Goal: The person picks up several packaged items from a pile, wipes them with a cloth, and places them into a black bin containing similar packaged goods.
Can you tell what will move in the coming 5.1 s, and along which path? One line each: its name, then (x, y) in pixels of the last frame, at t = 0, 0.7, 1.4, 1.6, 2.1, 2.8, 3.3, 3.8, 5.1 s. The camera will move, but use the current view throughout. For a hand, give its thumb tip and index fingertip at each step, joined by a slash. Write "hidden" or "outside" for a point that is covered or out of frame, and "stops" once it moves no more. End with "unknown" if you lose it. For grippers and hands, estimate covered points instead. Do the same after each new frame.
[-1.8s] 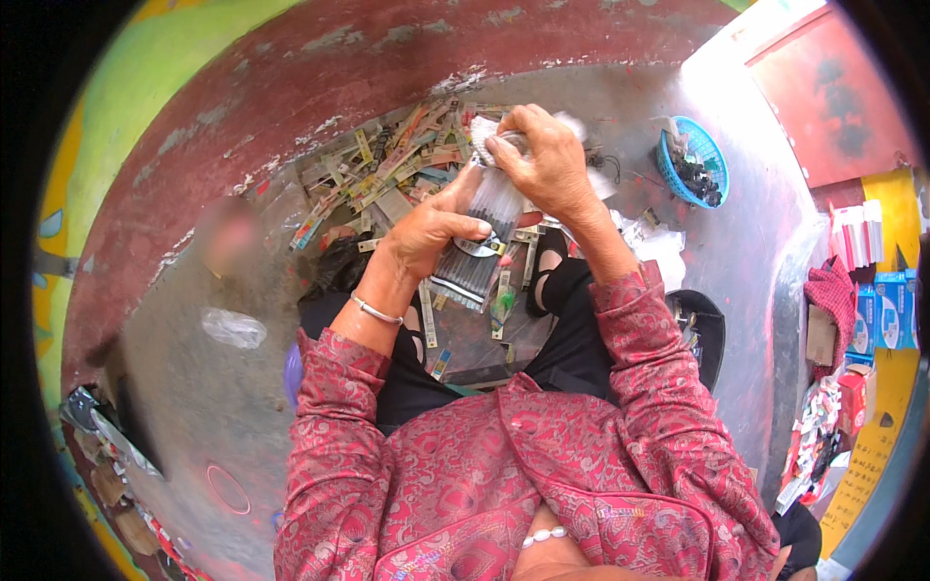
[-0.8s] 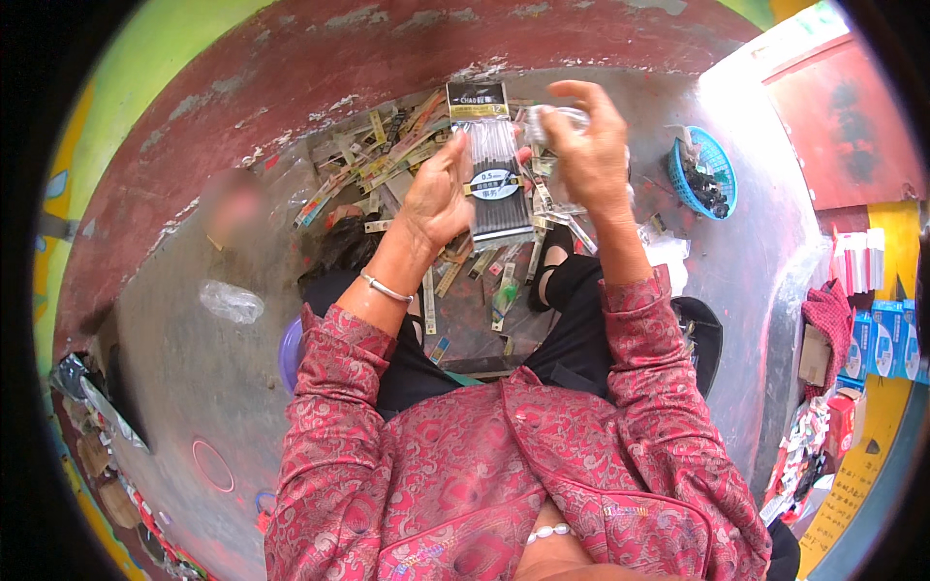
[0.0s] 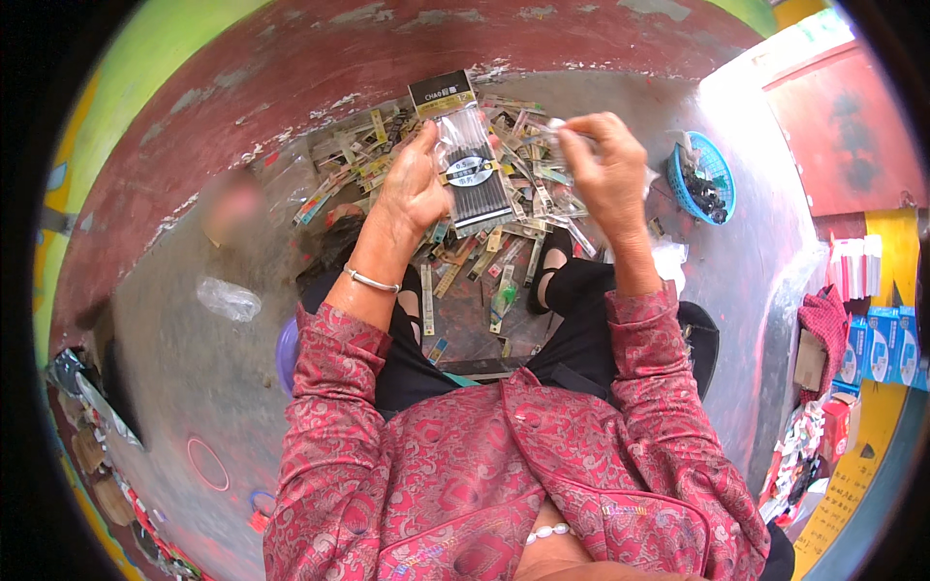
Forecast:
clear pack of black pen refills: (462, 154) (484, 170) (456, 135) (478, 104) (485, 103) (471, 90) (455, 87) (507, 119) (483, 112)
dirty white cloth: (564, 134) (574, 159) (518, 252) (508, 241) (517, 238) (541, 189) (607, 152) (577, 86) (581, 156)
left hand: (432, 121)/(481, 119) (473, 132)/(493, 134) (435, 105)/(472, 99) (458, 130)/(485, 120) (482, 148)/(496, 137) (462, 131)/(493, 117) (451, 126)/(474, 115) (503, 154)/(515, 142) (493, 168)/(503, 130)
right hand: (558, 140)/(562, 134) (496, 133)/(501, 129) (493, 198)/(498, 215) (492, 170)/(497, 196) (486, 182)/(495, 204) (543, 135)/(541, 143) (604, 88)/(586, 100) (563, 74)/(560, 70) (625, 96)/(610, 103)

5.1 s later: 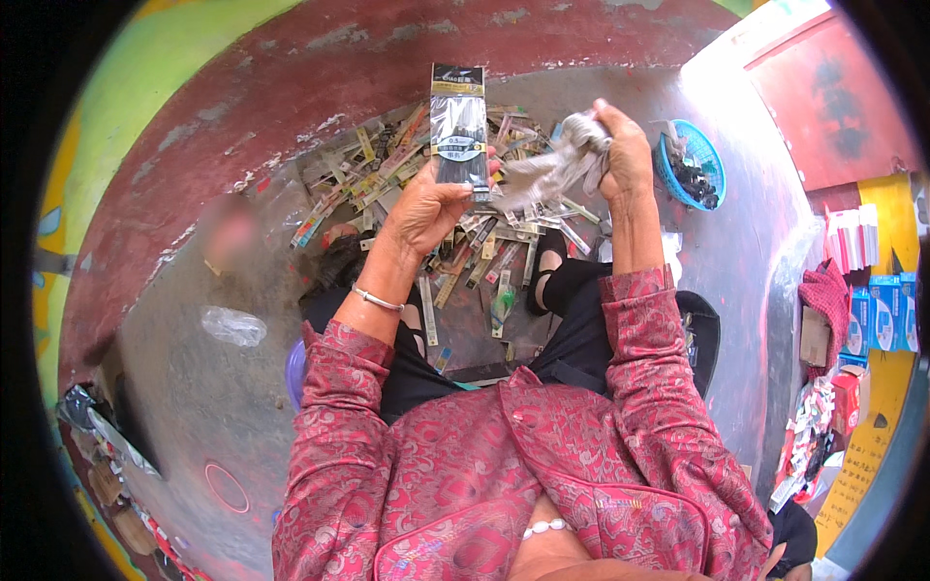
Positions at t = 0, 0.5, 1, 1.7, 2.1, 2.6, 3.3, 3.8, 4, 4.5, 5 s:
clear pack of black pen refills: (459, 131) (433, 114) (428, 122) (424, 117) (454, 117) (449, 119) (426, 143) (420, 145) (420, 147) (479, 183) (488, 197)
dirty white cloth: (559, 163) (534, 196) (534, 191) (526, 240) (548, 175) (519, 172) (524, 197) (481, 158) (559, 129) (550, 135) (554, 153)
left hand: (474, 185)/(481, 145) (422, 148)/(457, 121) (414, 152)/(441, 126) (418, 148)/(444, 121) (458, 156)/(470, 132) (461, 193)/(475, 135) (436, 143)/(466, 119) (424, 134)/(450, 114) (432, 138)/(449, 116) (489, 193)/(505, 153) (492, 212)/(517, 153)
right hand: (598, 99)/(584, 107) (528, 142)/(509, 112) (539, 139)/(521, 103) (519, 186)/(485, 158) (547, 112)/(534, 125) (540, 137)/(548, 138) (496, 176)/(515, 187) (477, 138)/(486, 138) (591, 84)/(592, 94) (570, 84)/(578, 85) (573, 98)/(570, 105)

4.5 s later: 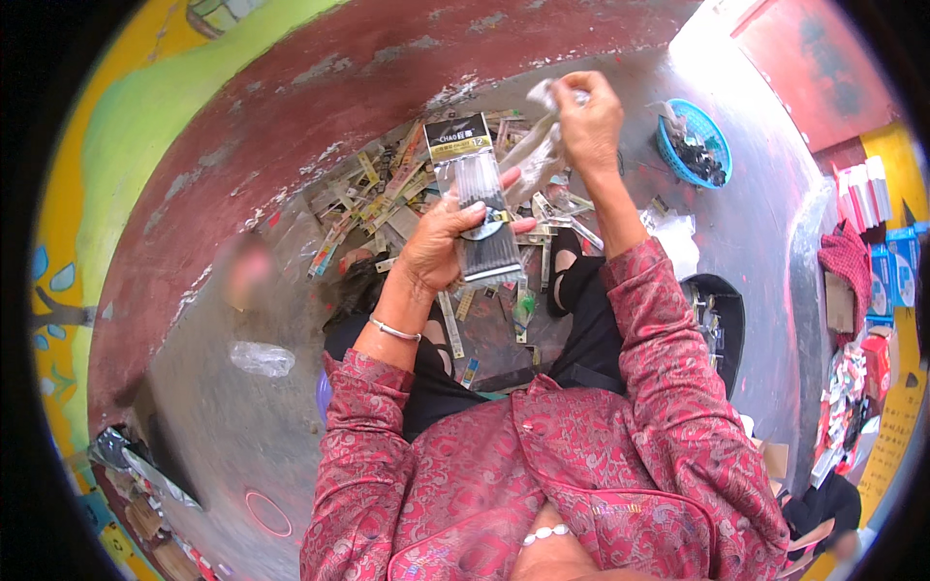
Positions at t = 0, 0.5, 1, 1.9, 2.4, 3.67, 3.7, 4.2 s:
clear pack of black pen refills: (475, 199) (485, 212) (485, 213) (484, 232) (465, 222) (458, 216) (455, 216) (449, 186)
dirty white cloth: (541, 139) (550, 156) (540, 190) (521, 190) (537, 179) (513, 154) (515, 151) (485, 169)
left hand: (486, 208)/(498, 164) (489, 228)/(509, 163) (493, 226)/(505, 166) (462, 173)/(476, 175) (441, 160)/(457, 165) (434, 171)/(461, 159) (430, 171)/(457, 160) (422, 165)/(462, 153)
right hand: (552, 85)/(560, 84) (559, 98)/(558, 105) (503, 148)/(502, 154) (503, 139)/(505, 165) (527, 114)/(523, 116) (448, 171)/(455, 166) (447, 175)/(452, 169) (471, 218)/(473, 211)

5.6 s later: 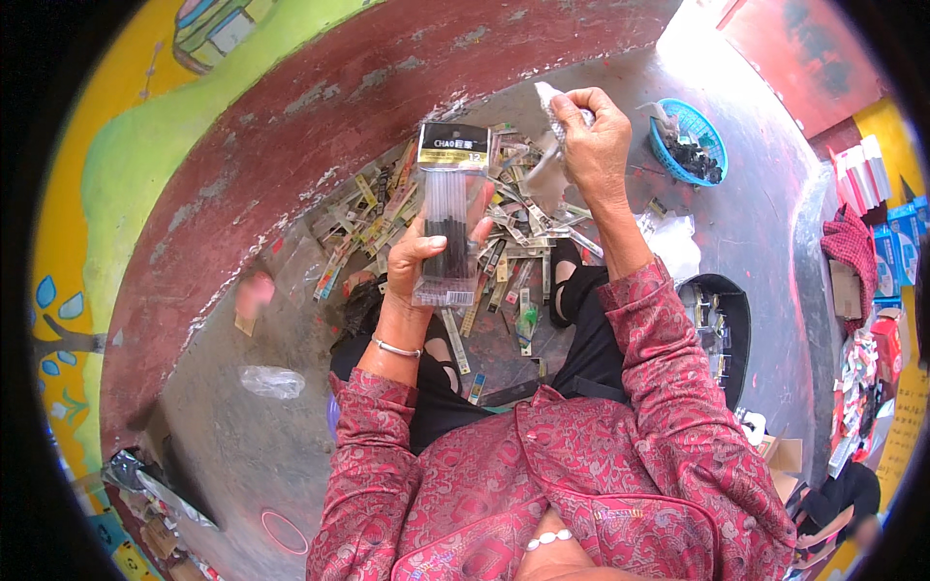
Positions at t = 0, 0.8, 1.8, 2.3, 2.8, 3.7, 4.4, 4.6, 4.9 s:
clear pack of black pen refills: (450, 212) (454, 159) (778, 342) (725, 360) (708, 364) hidden hidden hidden hidden
dirty white cloth: (554, 142) (508, 257) (751, 378) (715, 391) (687, 390) (747, 329) (476, 175) (475, 202) (490, 206)
left hand: (444, 241)/(466, 176) (470, 216)/(444, 165) (486, 210)/(475, 187) (459, 232)/(451, 223) (459, 249)/(465, 250) (417, 211)/(416, 206) (323, 225)/(322, 213) (315, 241)/(315, 226) (344, 245)/(345, 228)
right hand: (557, 103)/(558, 107) (446, 187)/(474, 211) (777, 351)/(767, 351) (730, 373)/(723, 372) (698, 368)/(702, 379) (780, 298)/(765, 303) (452, 140)/(454, 148) (453, 173)/(444, 168) (467, 228)/(447, 210)

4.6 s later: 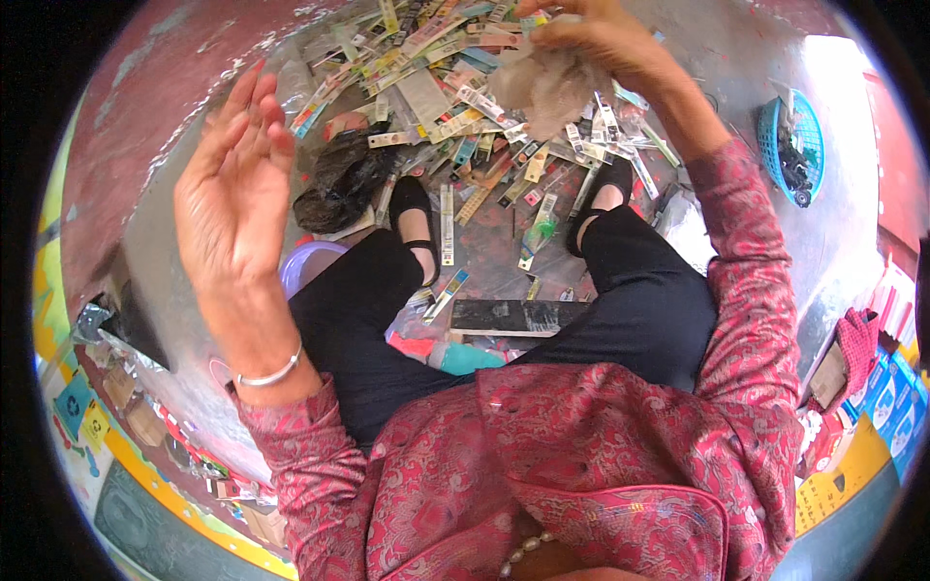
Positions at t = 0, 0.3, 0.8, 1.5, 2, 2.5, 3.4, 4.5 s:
dirty white cloth: (549, 87) (567, 88) (582, 89) (714, 147) (747, 204) (700, 238) (751, 170) (684, 110)
left hand: (238, 119)/(257, 79) (287, 130)/(308, 84) (316, 108)/(330, 73) (353, 118)/(368, 81) (386, 114)/(388, 83) (435, 154)/(434, 125) (463, 139)/(462, 121) (444, 141)/(442, 123)
right hand: (534, 32)/(518, 17) (511, 99)/(492, 67) (548, 126)/(523, 110) (741, 143)/(725, 142) (741, 215)/(752, 209) (669, 244)/(676, 243) (756, 173)/(757, 167) (618, 115)/(627, 104)

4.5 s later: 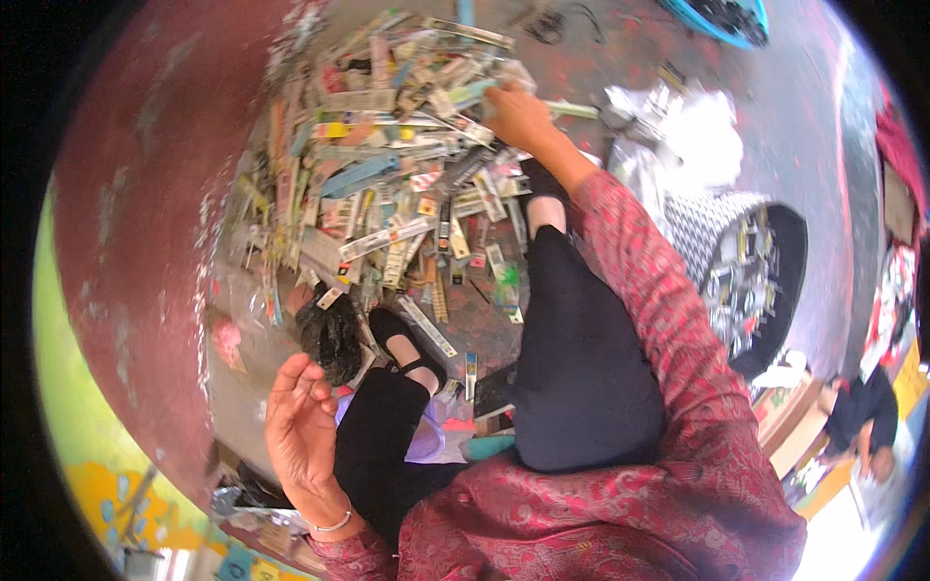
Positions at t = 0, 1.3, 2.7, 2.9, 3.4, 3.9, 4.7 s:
dirty white cloth: (511, 78) (410, 142) stops
bunch of slim refill packets: hidden (436, 76) (392, 64) (305, 105) (333, 194) (342, 85) (435, 131)
left hand: (295, 391)/(296, 356) (307, 417)/(316, 384) (307, 413)/(317, 380) (309, 414)/(321, 377) (312, 410)/(325, 378) (322, 404)/(335, 372) (304, 409)/(319, 377)
right hand: (489, 118)/(490, 97) (451, 105)/(460, 114) (406, 91)/(405, 70) (328, 136)/(338, 109) (367, 192)/(371, 185) (356, 110)/(374, 87) (447, 160)/(458, 146)

